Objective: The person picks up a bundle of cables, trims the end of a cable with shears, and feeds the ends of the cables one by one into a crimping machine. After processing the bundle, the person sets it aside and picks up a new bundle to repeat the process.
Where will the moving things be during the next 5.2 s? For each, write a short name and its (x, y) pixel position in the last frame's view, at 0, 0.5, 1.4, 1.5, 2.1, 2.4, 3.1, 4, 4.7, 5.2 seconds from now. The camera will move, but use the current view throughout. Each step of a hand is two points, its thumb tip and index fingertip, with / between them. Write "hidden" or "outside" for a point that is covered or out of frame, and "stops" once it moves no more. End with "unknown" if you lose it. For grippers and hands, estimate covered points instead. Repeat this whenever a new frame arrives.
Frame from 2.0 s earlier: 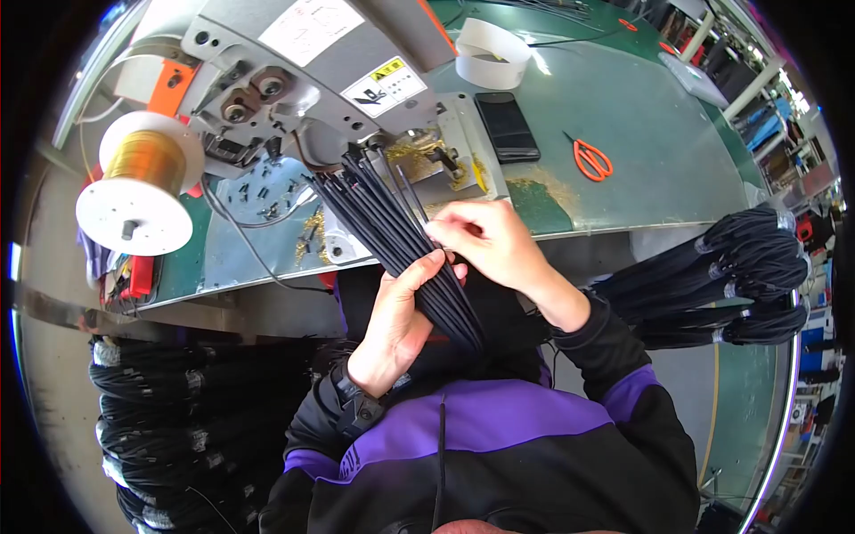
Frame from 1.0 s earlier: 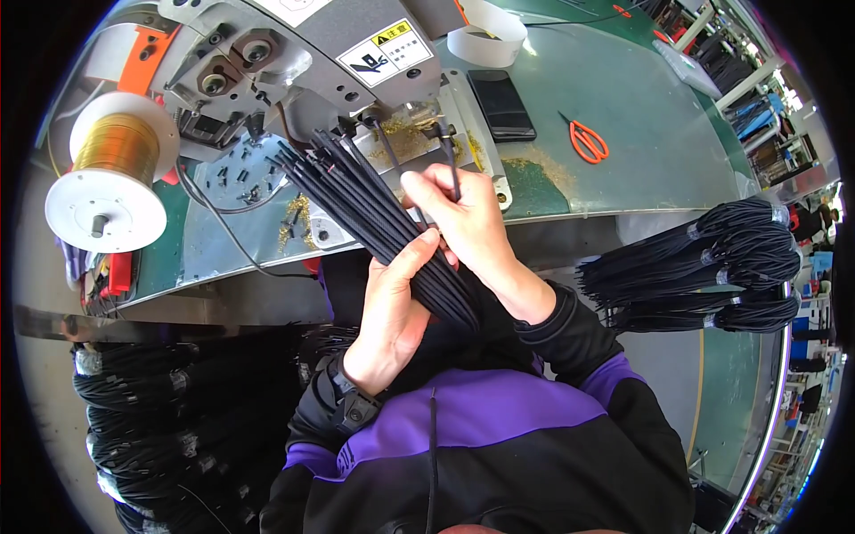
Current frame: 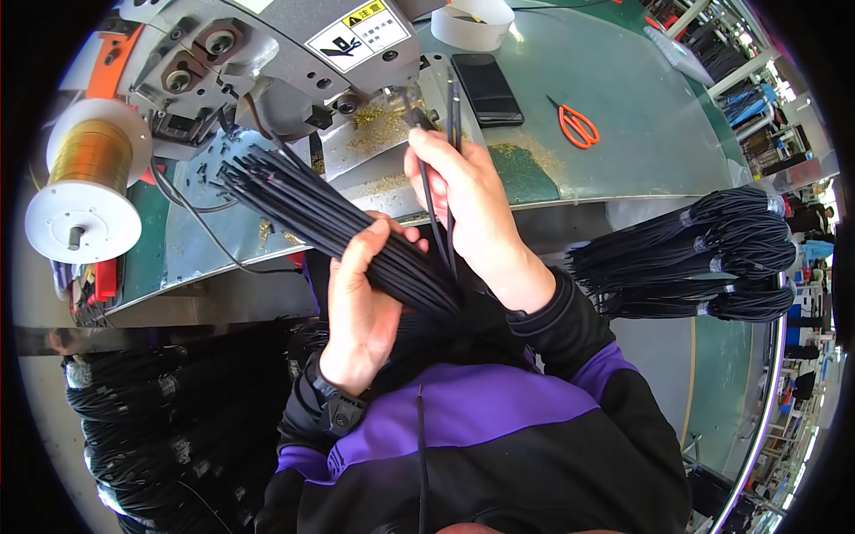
bundle of black cables: (341, 230) (355, 226) (342, 234) (339, 235) (307, 249) (293, 265) (297, 264) (313, 237) (294, 246) (366, 221)
orange-handled shears: (574, 124) (574, 124) (574, 124) (571, 124) (417, 228) (373, 259) (433, 217) (571, 122) stops
left hand: (380, 226)/(386, 217) (402, 232)/(406, 225) (383, 229)/(380, 223) (380, 230)/(379, 226) (332, 232)/(344, 232) (299, 255)/(314, 258) (321, 256)/(330, 251) (349, 220)/(345, 216) (287, 217)/(294, 210) (409, 230)/(410, 216)
right hand: (420, 137)/(409, 167) (436, 150)/(423, 182) (601, 124)/(613, 116) (578, 126)/(588, 116) (418, 265)/(423, 237) (383, 286)/(390, 245) (438, 232)/(453, 218) (404, 223)/(413, 235) (410, 128)/(397, 155) (387, 184)/(396, 199)

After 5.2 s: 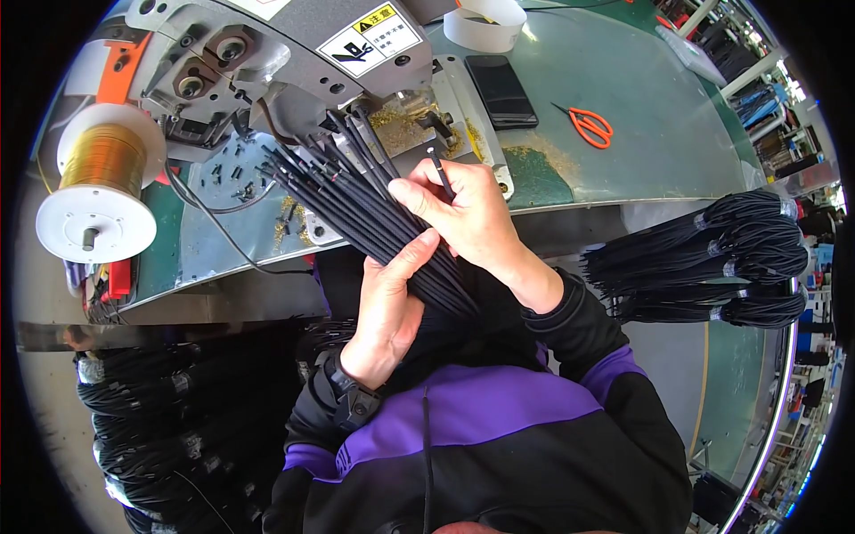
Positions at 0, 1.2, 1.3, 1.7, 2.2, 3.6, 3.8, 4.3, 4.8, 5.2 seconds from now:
bundle of black cables: (381, 224) (363, 233) (353, 235) (357, 235) (352, 235) (356, 233) (337, 230) (353, 230) (360, 221) (334, 233)
bunch of brass-tipped black cables: (445, 184) (470, 182) (478, 190) (453, 182) (462, 190) (457, 187) (442, 187) (460, 189) (444, 187) (447, 190)
left hand: (424, 233)/(424, 219) (418, 238)/(423, 235) (403, 238)/(410, 233) (392, 232)/(393, 220) (400, 234)/(401, 225) (406, 228)/(407, 220) (378, 225)/(380, 212) (405, 224)/(403, 214) (406, 220)/(412, 210) (371, 221)/(382, 211)
right hand: (401, 187)/(410, 202) (431, 175)/(430, 197) (437, 165)/(437, 191) (419, 138)/(406, 165) (440, 146)/(427, 181) (424, 154)/(415, 186) (419, 121)/(405, 157) (433, 154)/(424, 184) (401, 163)/(395, 184) (422, 121)/(406, 150)

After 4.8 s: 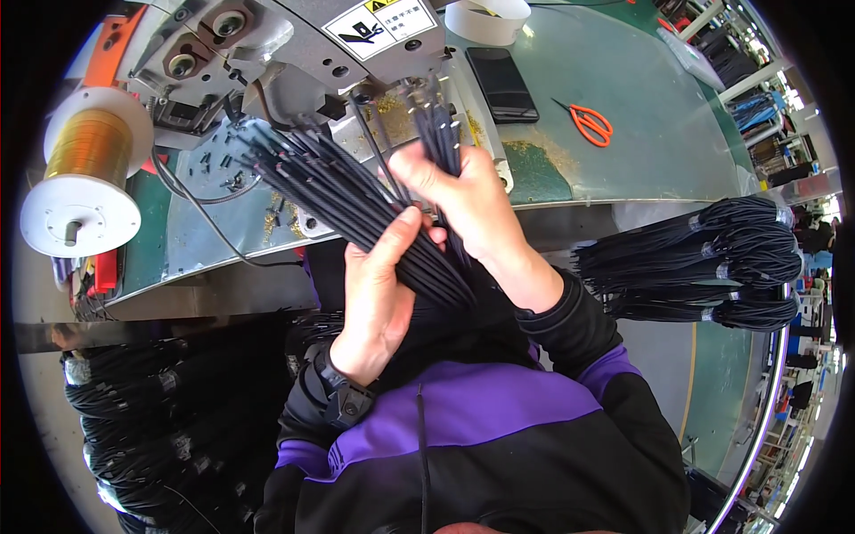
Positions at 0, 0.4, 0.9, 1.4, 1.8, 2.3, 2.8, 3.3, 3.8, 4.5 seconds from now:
bundle of black cables: (358, 214) (331, 226) (361, 222) (366, 224) (332, 219) (361, 223) (332, 216) (358, 214) (342, 215) (327, 215)
bunch of brass-tipped black cables: (448, 180) (451, 184) (464, 184) (454, 194) (444, 181) (454, 198) (461, 185) (456, 186) (456, 183) (448, 183)
left hand: (407, 214)/(412, 203) (371, 214)/(381, 204) (417, 220)/(420, 214) (420, 230)/(424, 219) (369, 208)/(372, 199) (417, 223)/(418, 213) (376, 205)/(381, 202) (401, 208)/(404, 198) (391, 214)/(393, 202) (370, 205)/(375, 196)
right hand: (405, 154)/(395, 175) (428, 110)/(409, 140) (433, 141)/(420, 168) (416, 162)/(410, 186) (431, 104)/(413, 129) (412, 193)/(407, 204) (448, 130)/(431, 153) (424, 137)/(411, 158) (438, 126)/(422, 148) (433, 112)/(419, 134)

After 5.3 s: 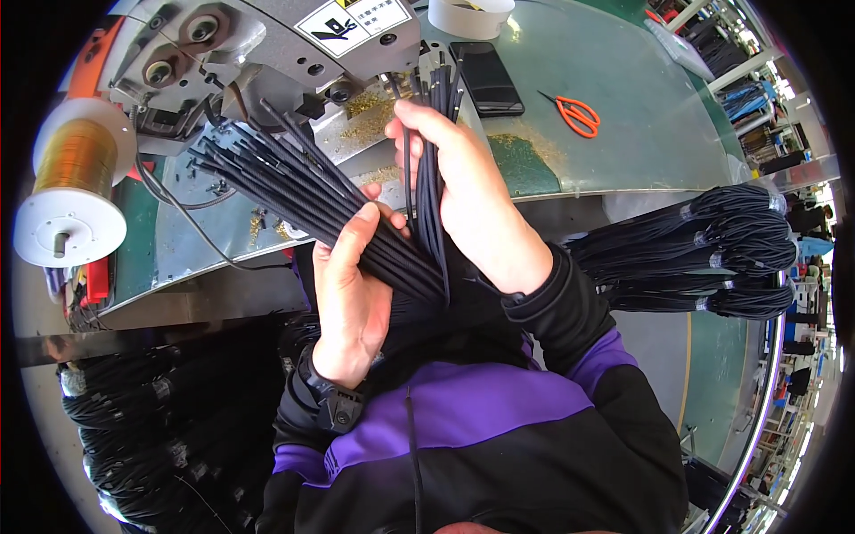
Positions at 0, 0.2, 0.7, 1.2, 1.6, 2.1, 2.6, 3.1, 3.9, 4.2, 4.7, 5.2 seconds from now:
bundle of black cables: (327, 216) (335, 217) (317, 211) (318, 217) (336, 213) (329, 210) (327, 219) (310, 213) (316, 210) (338, 213) (310, 217) (334, 212)
left hand: (373, 206)/(374, 196) (388, 210)/(386, 198) (360, 198)/(363, 186) (364, 203)/(367, 192) (385, 206)/(387, 196) (374, 202)/(373, 190) (375, 210)/(378, 199) (352, 201)/(354, 190) (369, 206)/(365, 191) (394, 214)/(386, 201) (357, 207)/(357, 200) (383, 204)/(383, 192)
right hand: (412, 113)/(398, 137) (394, 141)/(389, 163) (405, 105)/(391, 129) (415, 119)/(403, 140) (409, 127)/(399, 149) (410, 113)/(396, 139) (415, 123)/(405, 149) (399, 96)/(389, 121) (408, 113)/(397, 133) (395, 178)/(391, 184) (415, 121)/(407, 145) (393, 145)/(388, 167)

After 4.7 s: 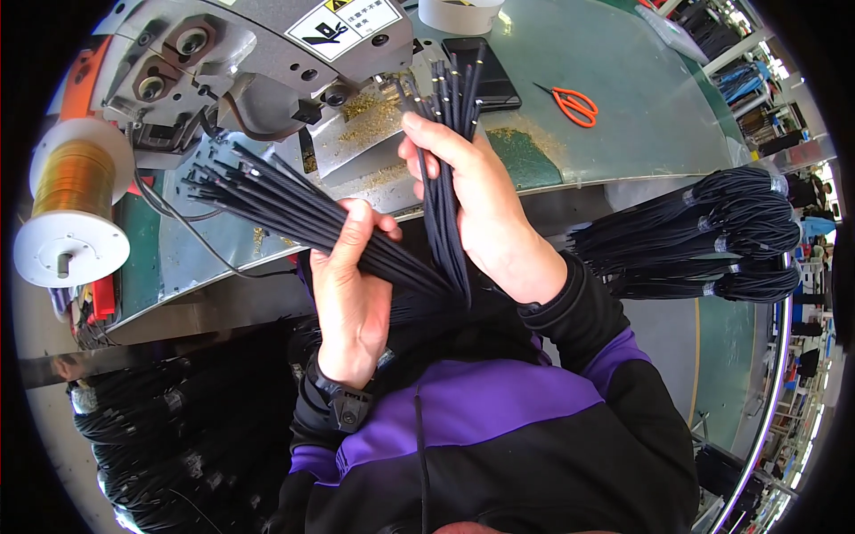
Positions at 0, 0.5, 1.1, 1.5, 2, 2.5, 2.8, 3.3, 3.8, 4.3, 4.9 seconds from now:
bundle of black cables: (314, 223) (337, 217) (316, 215) (335, 221) (334, 220) (354, 220) (356, 219) (330, 220) (316, 226) (306, 239) (329, 246)
bunch of brass-tipped black cables: (442, 180) (432, 186) (431, 178) (449, 187) (443, 188) (442, 188) (455, 188) (433, 178) (443, 179) (524, 203) (483, 269)
left hand: (361, 210)/(360, 203) (386, 206)/(386, 193) (361, 203)/(358, 188) (390, 213)/(395, 203) (370, 207)/(379, 202) (399, 209)/(406, 204) (408, 216)/(415, 209) (375, 210)/(379, 200) (364, 211)/(368, 203) (316, 212)/(331, 207) (321, 215)/(335, 204)
right hand: (414, 121)/(408, 145) (393, 147)/(390, 168) (406, 98)/(397, 124) (422, 129)/(413, 148) (416, 125)/(407, 150) (411, 135)/(401, 164) (417, 142)/(412, 168) (403, 113)/(392, 136) (411, 119)/(405, 142) (540, 130)/(526, 149) (427, 310)/(415, 270)

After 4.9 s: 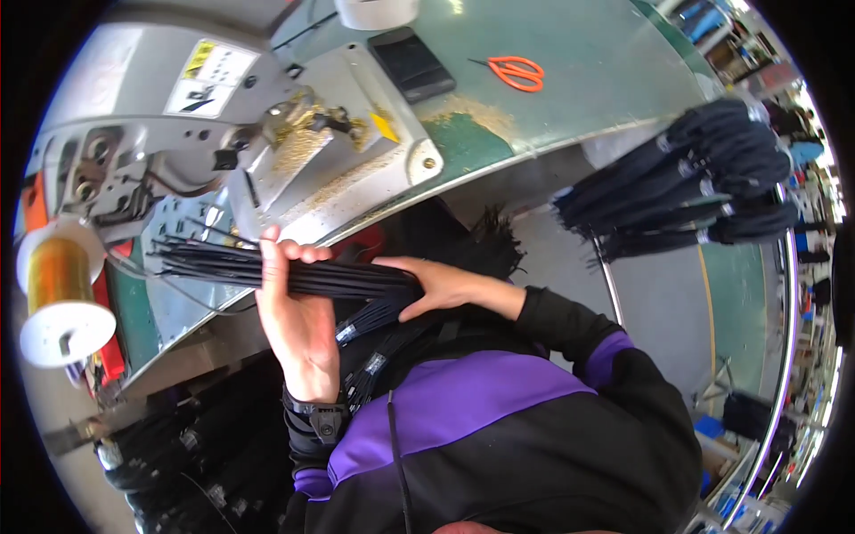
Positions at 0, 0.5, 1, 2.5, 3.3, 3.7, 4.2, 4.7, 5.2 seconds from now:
bundle of black cables: (287, 274) (287, 329) (274, 250) (285, 260) (271, 254) (273, 258) (276, 245) (283, 252) (278, 256)
left hand: (261, 253)/(273, 238) (358, 347)/(363, 328) (321, 243)/(336, 233) (328, 251)/(341, 240) (315, 240)/(323, 229) (325, 237)/(333, 226) (325, 232)/(329, 225) (349, 236)/(350, 229) (345, 236)/(347, 229)
right hand: (402, 313)/(385, 276) (395, 368)/(387, 342) (335, 222)/(334, 221) (313, 140)/(311, 175) (301, 131)/(298, 171) (312, 155)/(316, 193) (310, 143)/(306, 181) (299, 188)/(290, 211) (325, 170)/(322, 210)

